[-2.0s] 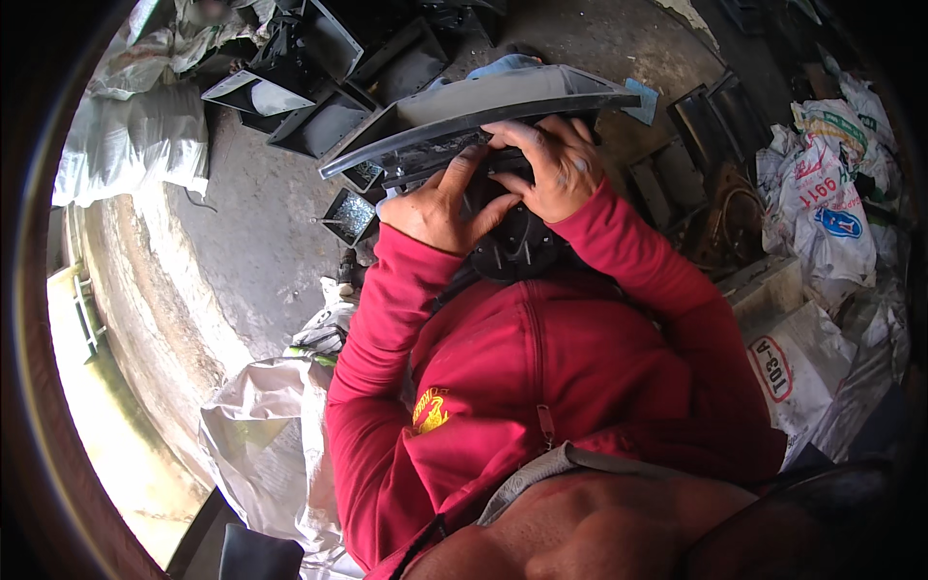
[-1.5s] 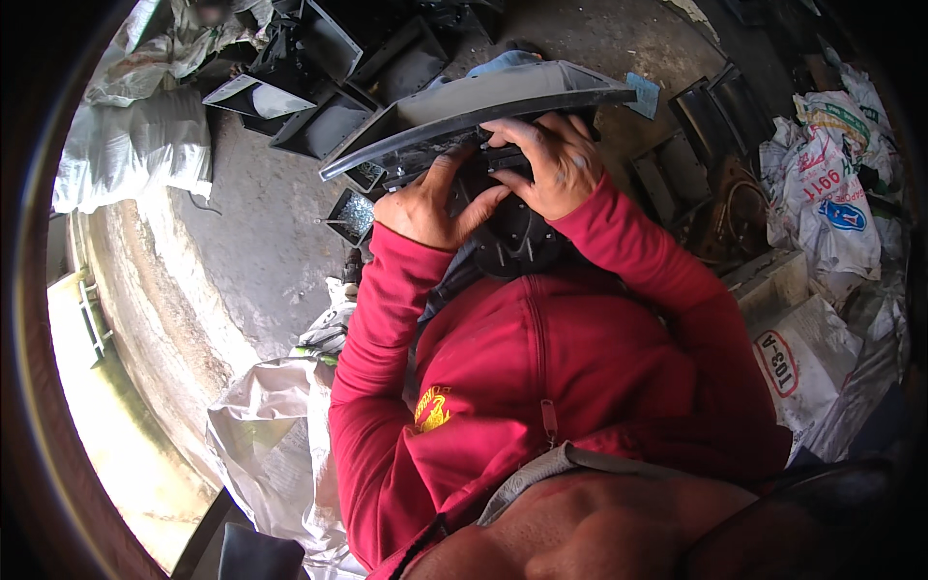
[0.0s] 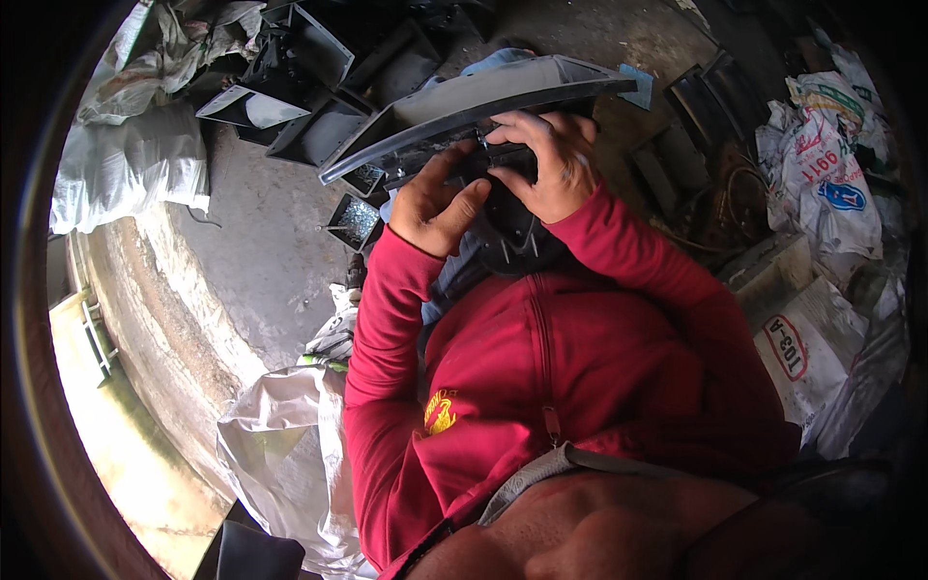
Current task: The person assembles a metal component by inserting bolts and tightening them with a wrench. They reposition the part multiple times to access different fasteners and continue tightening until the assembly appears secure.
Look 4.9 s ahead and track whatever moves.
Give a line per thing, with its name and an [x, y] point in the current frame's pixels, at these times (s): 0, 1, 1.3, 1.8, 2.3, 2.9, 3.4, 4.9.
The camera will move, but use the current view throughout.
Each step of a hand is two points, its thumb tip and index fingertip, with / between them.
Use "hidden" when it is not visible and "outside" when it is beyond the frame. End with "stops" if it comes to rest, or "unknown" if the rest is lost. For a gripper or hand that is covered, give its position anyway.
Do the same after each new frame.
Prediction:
left hand: [482, 190]/[466, 155] [501, 198]/[467, 143] [500, 195]/[464, 145] [506, 195]/[469, 140] [509, 196]/[471, 141] [505, 196]/[475, 144] [498, 188]/[466, 140] [495, 180]/[471, 141]

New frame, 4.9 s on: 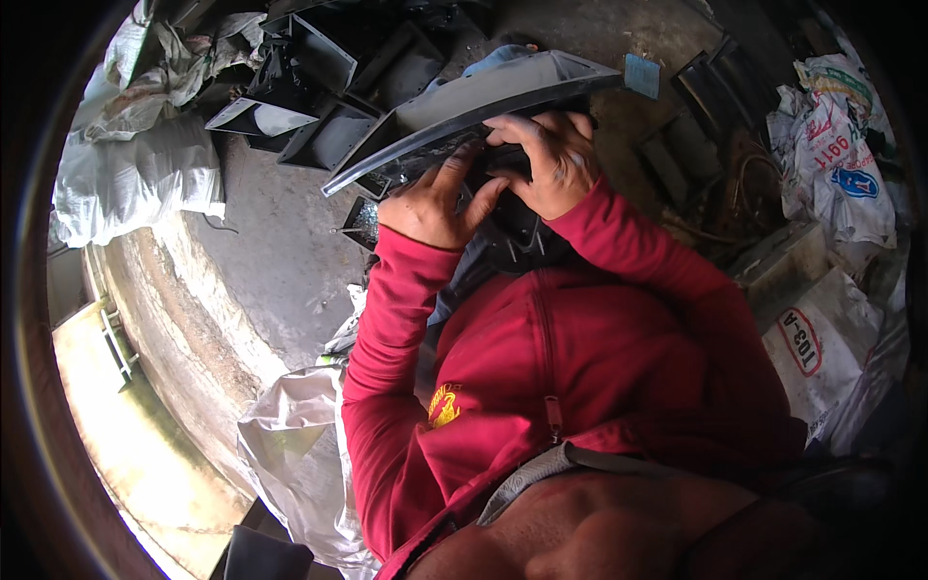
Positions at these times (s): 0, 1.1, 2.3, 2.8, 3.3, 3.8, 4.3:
dark metal horn-shaped assembly: [473, 122] [468, 124] [454, 143] [460, 147] [444, 140] [451, 124] [453, 118]
silver wrench: hidden hidden hidden [460, 277] [362, 258] [421, 189] [471, 181]
left hand: [496, 181]/[469, 144] [478, 174]/[446, 156] [591, 280]/[596, 263] [435, 290]/[431, 282] [392, 253]/[390, 241] [443, 179]/[433, 166] [463, 163]/[454, 150]
right hand: [498, 170]/[483, 122] [494, 162]/[480, 115] [491, 155]/[475, 111] [493, 162]/[471, 119] [486, 164]/[458, 129] [486, 163]/[463, 117] [480, 161]/[458, 115]

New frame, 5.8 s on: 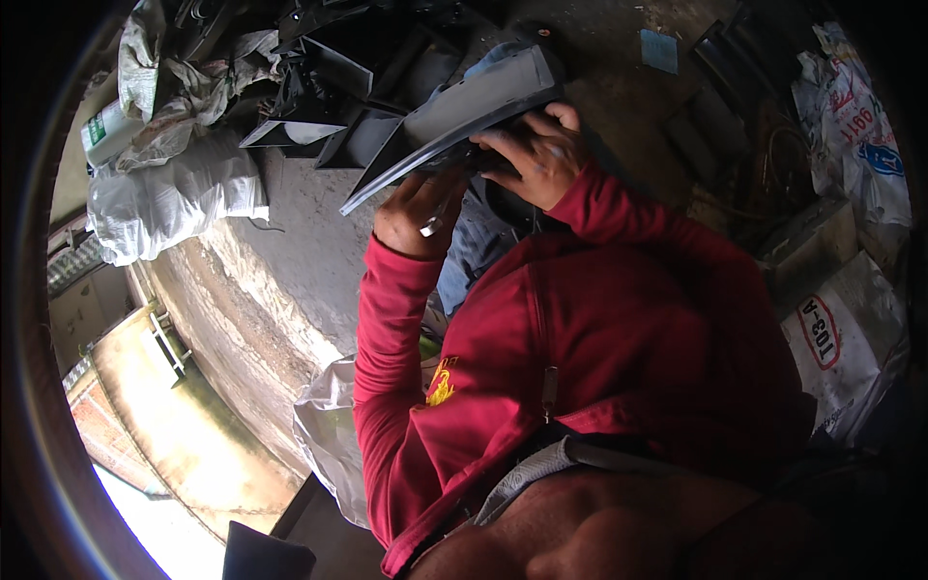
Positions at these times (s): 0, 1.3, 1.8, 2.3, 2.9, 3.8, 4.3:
silver wrench: [441, 210] [516, 179] [418, 216] [417, 212] [502, 178] [420, 215] [473, 211]
left hand: [459, 187]/[459, 164] [490, 172]/[485, 168] [446, 187]/[444, 169] [436, 183]/[448, 168] [489, 169]/[482, 166] [450, 176]/[445, 169] [477, 172]/[473, 165]

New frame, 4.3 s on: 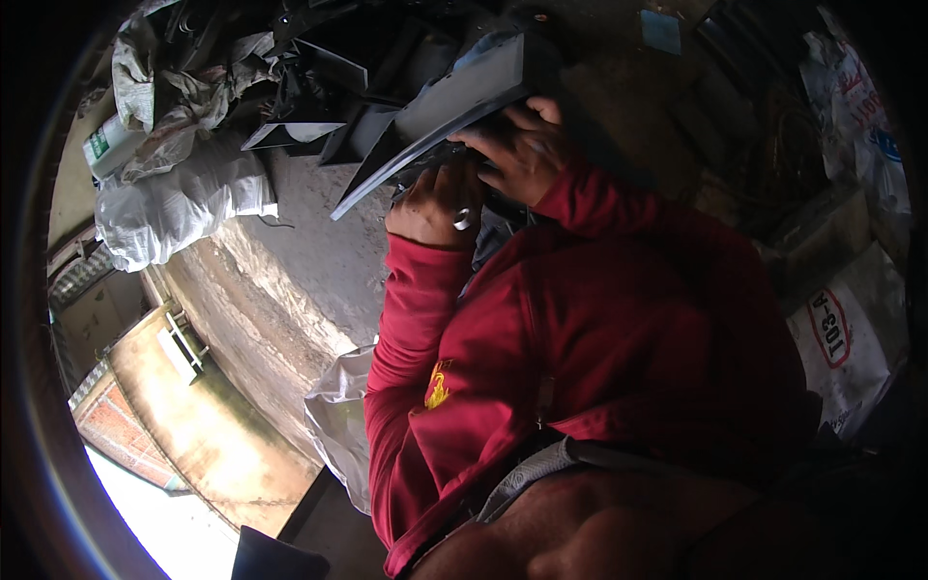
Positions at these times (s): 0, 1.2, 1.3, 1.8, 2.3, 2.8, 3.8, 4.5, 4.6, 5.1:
dark metal horn-shaped assembly: [447, 125] [447, 128] [450, 125] [450, 130] [452, 124] [462, 130] [458, 126] [449, 149] [449, 150] [420, 120]
silver wrench: [464, 207] [472, 200] [491, 189] [415, 209] [488, 191] [419, 216] [432, 215] [389, 242] [369, 256] [367, 192]
left hand: [465, 168]/[461, 161] [476, 171]/[470, 167] [483, 171]/[475, 170] [426, 180]/[448, 165] [474, 171]/[471, 166] [434, 181]/[452, 166] [456, 168]/[445, 154] [389, 209]/[417, 186] [370, 220]/[399, 195] [373, 180]/[379, 163]
right hand: [480, 165]/[449, 130] [479, 169]/[457, 133] [480, 169]/[454, 134] [477, 168]/[466, 138] [479, 170]/[459, 133] [479, 170]/[468, 140] [478, 169]/[461, 139] [485, 177]/[469, 152] [486, 179]/[465, 154] [442, 110]/[430, 83]

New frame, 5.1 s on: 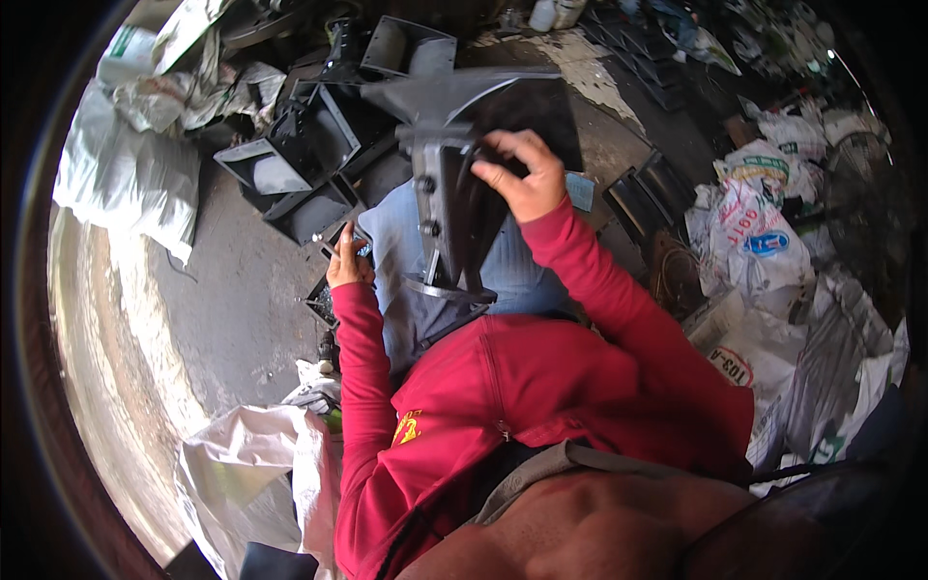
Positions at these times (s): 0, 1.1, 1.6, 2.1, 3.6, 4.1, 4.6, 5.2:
dark metal horn-shaped assembly: [467, 167] [455, 244] [457, 240] [458, 238] [451, 218] [444, 218] stops
silver wrench: [331, 242] [355, 213] [315, 299] [320, 313] [438, 237] [436, 240] [423, 254] [442, 273]
left hand: [346, 230]/[351, 222] [390, 248]/[363, 208] [344, 299]/[337, 303] [353, 315]/[345, 316] [440, 246]/[429, 225] [437, 247]/[427, 222] [437, 249]/[430, 237] [448, 261]/[441, 232]
right hand: [486, 167]/[491, 144] [533, 197]/[530, 189] [492, 249]/[484, 226] [470, 263]/[479, 231] [467, 257]/[463, 234] stops

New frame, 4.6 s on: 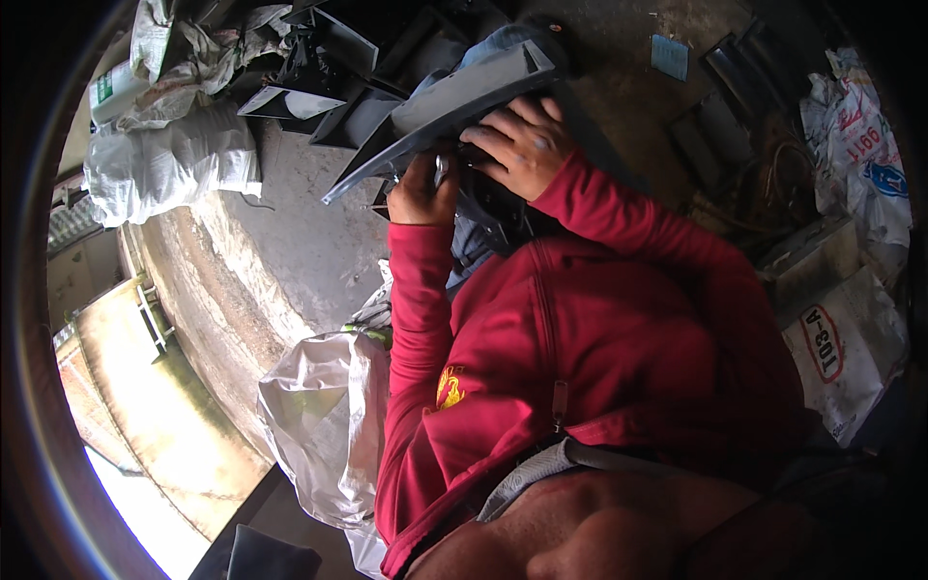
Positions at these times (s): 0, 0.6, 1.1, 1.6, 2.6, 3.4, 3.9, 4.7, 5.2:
silver wrench: [439, 171] [462, 191] [476, 199] [479, 199] [470, 196] [463, 192] [481, 191] [456, 188] [375, 237]
left hand: [453, 162]/[445, 147] [469, 175]/[451, 143] [482, 182]/[456, 143] [481, 183]/[461, 149] [484, 181]/[458, 144] [480, 180]/[453, 148] [488, 181]/[456, 141] [466, 181]/[453, 153] [413, 195]/[401, 184]

